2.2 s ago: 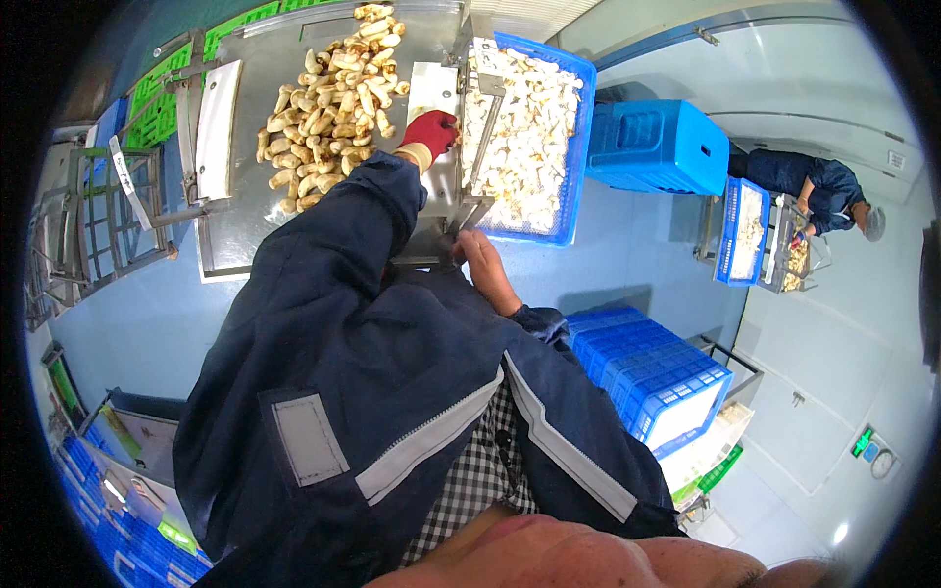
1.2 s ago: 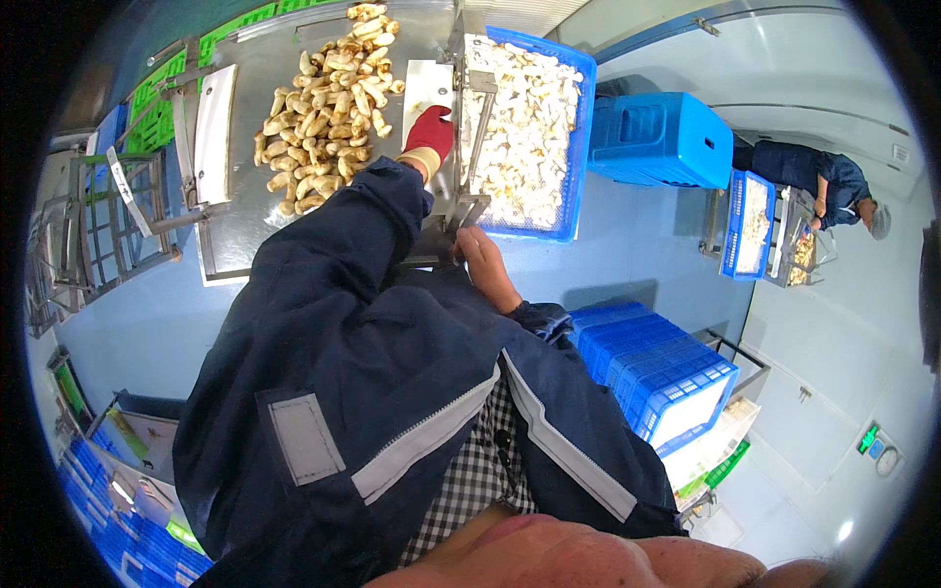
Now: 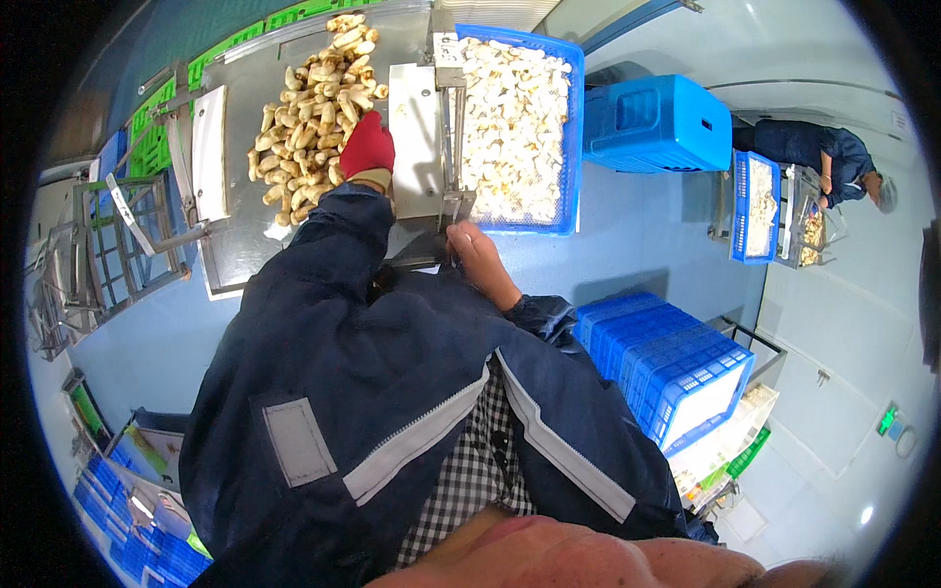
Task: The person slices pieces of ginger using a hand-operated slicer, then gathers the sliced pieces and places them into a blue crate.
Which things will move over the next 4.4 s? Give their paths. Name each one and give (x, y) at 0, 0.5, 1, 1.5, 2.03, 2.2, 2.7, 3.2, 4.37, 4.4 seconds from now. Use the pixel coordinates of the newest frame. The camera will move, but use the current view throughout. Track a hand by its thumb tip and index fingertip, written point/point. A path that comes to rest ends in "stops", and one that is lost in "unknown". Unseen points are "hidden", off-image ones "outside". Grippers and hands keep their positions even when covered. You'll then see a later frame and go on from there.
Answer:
pale ginger piece: hidden (405, 110) (435, 119) (435, 116) (439, 126) (449, 123) (443, 121) hidden hidden hidden
left hand: (393, 131)/(387, 120) (419, 131)/(420, 112) (436, 129)/(428, 121) (434, 127)/(431, 117) (440, 129)/(440, 120) (439, 129)/(440, 118) (446, 127)/(444, 119) (451, 115)/(454, 106) (439, 129)/(435, 118) (439, 129)/(435, 117)

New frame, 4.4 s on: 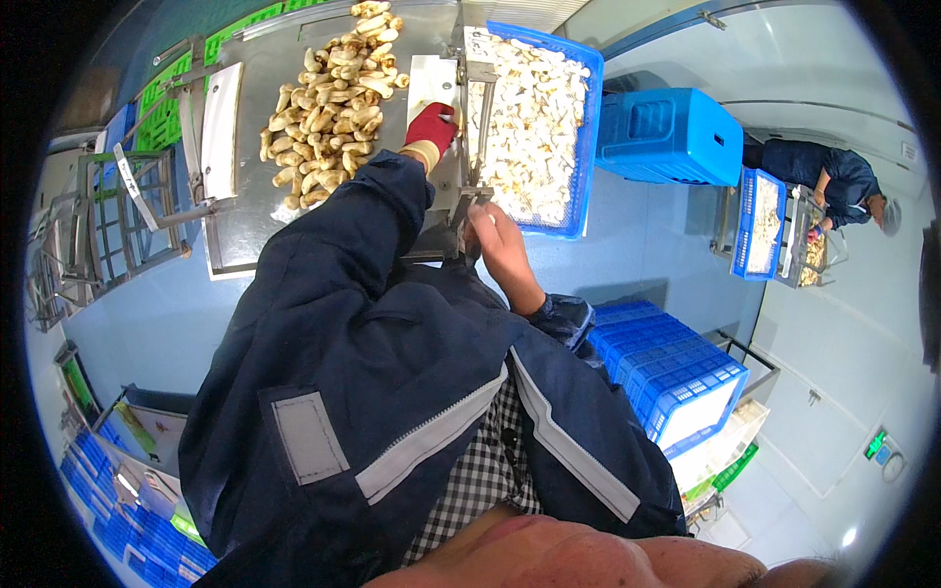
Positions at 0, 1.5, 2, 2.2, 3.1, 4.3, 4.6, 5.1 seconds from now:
left hand: (455, 127)/(451, 114) (455, 123)/(455, 116) (474, 123)/(474, 108) (367, 115)/(361, 103) (450, 127)/(446, 116) (455, 131)/(453, 120) (456, 129)/(455, 121) (451, 121)/(449, 112)
right hand: (474, 215)/(472, 231) (469, 227)/(468, 234) (470, 227)/(469, 236) (467, 226)/(464, 241) (472, 216)/(469, 230) (474, 215)/(470, 232) (470, 222)/(468, 239) (459, 229)/(458, 239)

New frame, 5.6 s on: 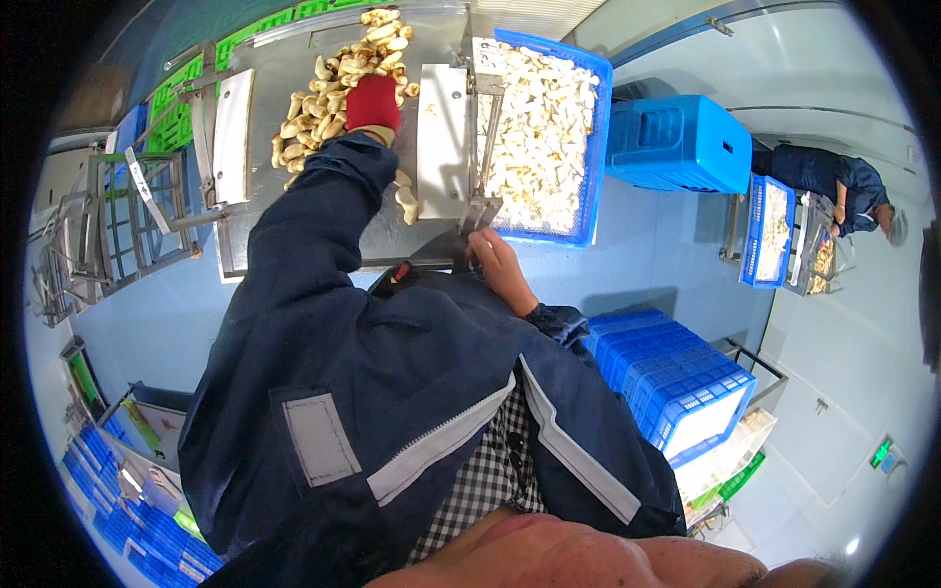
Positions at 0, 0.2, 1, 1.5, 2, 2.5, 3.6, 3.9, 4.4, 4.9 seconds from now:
left hand: (395, 90)/(395, 86) (399, 103)/(398, 101) (460, 126)/(458, 119) (459, 129)/(458, 125) (464, 124)/(460, 123) (467, 125)/(467, 118) (484, 131)/(487, 122) (429, 95)/(425, 79) (403, 90)/(398, 87) (468, 131)/(463, 118)
right hand: (474, 238)/(472, 250) (475, 238)/(471, 252) (476, 236)/(474, 245) (479, 226)/(477, 245) (484, 222)/(481, 241) (479, 233)/(480, 243) (473, 238)/(474, 245) stops

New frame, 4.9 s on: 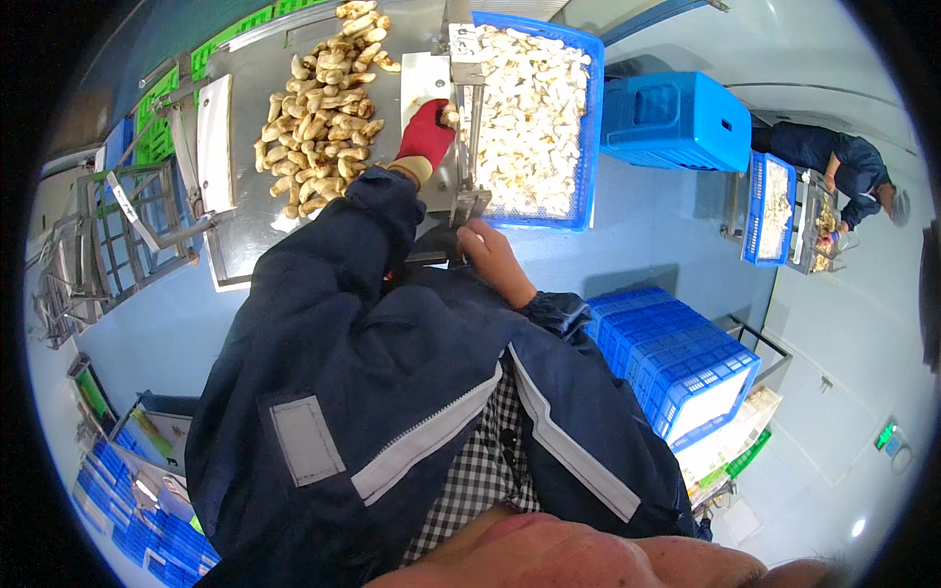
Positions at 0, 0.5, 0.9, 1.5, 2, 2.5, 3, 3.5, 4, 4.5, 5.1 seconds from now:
pale ginger piece: hidden hidden hidden hidden hidden hidden hidden hidden (440, 110) (449, 112) (461, 111)
left hand: (454, 119)/(447, 105) (452, 129)/(450, 107) (452, 132)/(448, 110) (452, 122)/(455, 110) (455, 123)/(454, 119) (455, 120)/(454, 118) (446, 115)/(443, 106) (370, 117)/(365, 112) (444, 111)/(431, 109) (442, 116)/(442, 109) (457, 115)/(454, 111)

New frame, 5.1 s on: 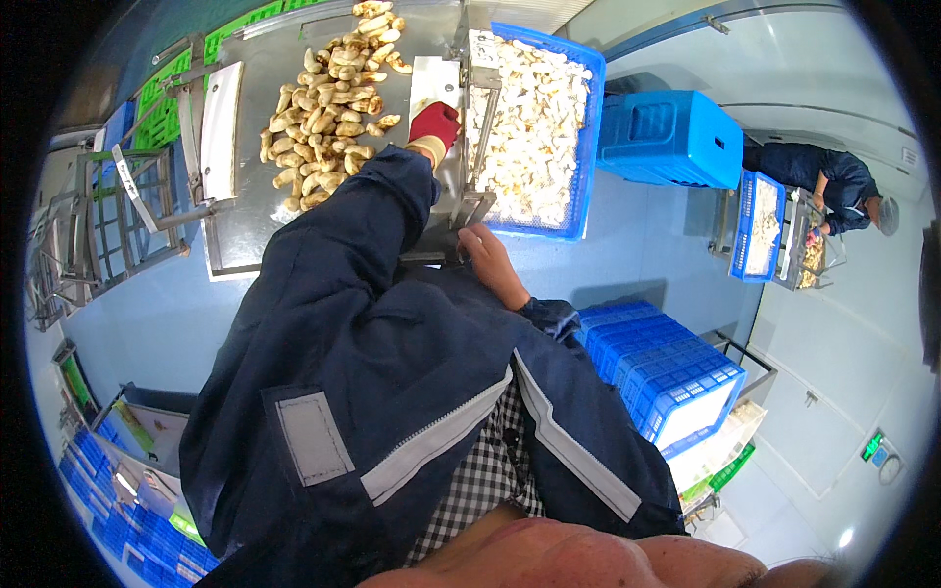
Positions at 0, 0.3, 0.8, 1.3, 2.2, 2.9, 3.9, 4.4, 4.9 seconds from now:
left hand: (454, 121)/(452, 117) (455, 121)/(453, 118) (451, 123)/(451, 115) (427, 113)/(428, 102) (452, 124)/(444, 115) (456, 124)/(448, 113) (444, 128)/(440, 115) (450, 130)/(447, 116) (468, 126)/(468, 115)

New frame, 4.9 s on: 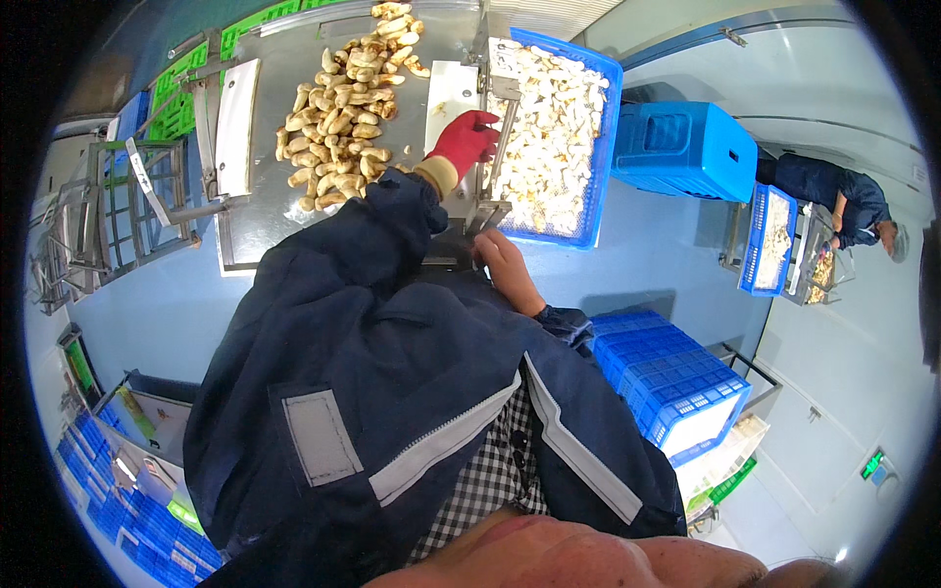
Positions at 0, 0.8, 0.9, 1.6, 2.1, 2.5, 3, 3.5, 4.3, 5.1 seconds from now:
left hand: (488, 131)/(489, 119) (469, 133)/(474, 123) (469, 133)/(472, 120) (476, 132)/(477, 114) (463, 134)/(465, 115) (474, 135)/(478, 115) (474, 133)/(472, 116) (473, 130)/(473, 114) (477, 129)/(474, 118) (350, 103)/(346, 93)
right hand: (479, 239)/(476, 251) (482, 235)/(479, 246) (481, 235)/(478, 246) (484, 232)/(484, 244) (483, 224)/(477, 239) (489, 226)/(484, 242) (490, 222)/(485, 238) (476, 241)/(475, 247) stops

